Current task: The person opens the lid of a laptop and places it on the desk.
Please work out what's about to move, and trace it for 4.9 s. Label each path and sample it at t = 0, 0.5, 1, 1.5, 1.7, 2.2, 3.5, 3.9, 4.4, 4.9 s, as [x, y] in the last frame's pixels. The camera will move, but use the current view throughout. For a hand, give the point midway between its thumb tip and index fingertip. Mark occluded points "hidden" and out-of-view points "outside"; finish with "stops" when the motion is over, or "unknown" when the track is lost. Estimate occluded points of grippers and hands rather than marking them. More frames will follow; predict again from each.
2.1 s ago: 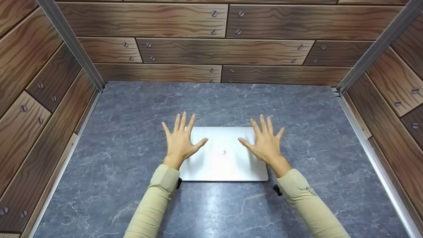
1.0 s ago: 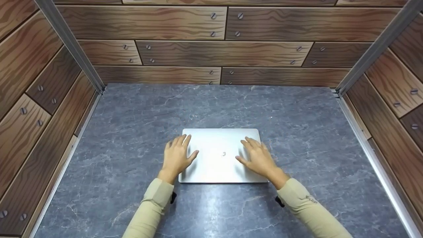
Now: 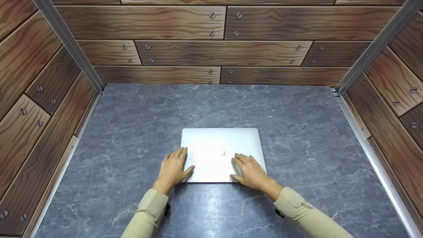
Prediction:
left hand: [197, 159] [194, 164] [192, 166] [191, 168] [191, 169] [190, 172] stops

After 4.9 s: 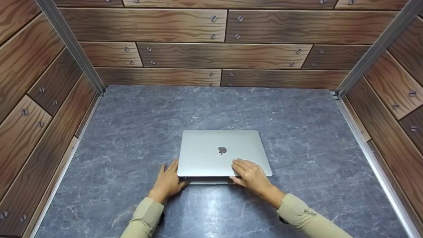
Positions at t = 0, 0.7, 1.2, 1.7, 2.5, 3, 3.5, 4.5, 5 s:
right hand: [237, 173] [237, 168] [238, 164] [238, 162] [238, 154] [239, 150] [240, 143] [240, 128] [239, 134]

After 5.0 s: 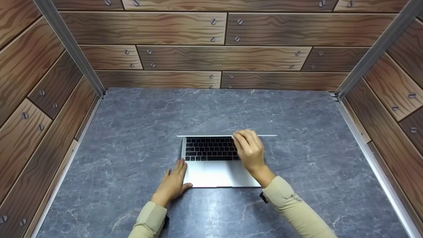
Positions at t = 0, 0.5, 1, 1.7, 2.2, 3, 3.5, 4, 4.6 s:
right hand: [239, 137] [241, 146] [239, 155] [239, 146] [239, 144] [238, 142] [238, 139] [236, 136] [236, 131]

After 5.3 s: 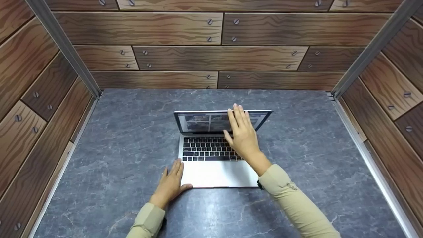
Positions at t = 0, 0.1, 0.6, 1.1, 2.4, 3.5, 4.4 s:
silver laptop: [221, 148] [221, 147] [222, 144] [221, 142] [221, 139] [221, 138] [221, 136]
right hand: [233, 123] [232, 122] [230, 115] [230, 110] [229, 104] [229, 101] [227, 97]

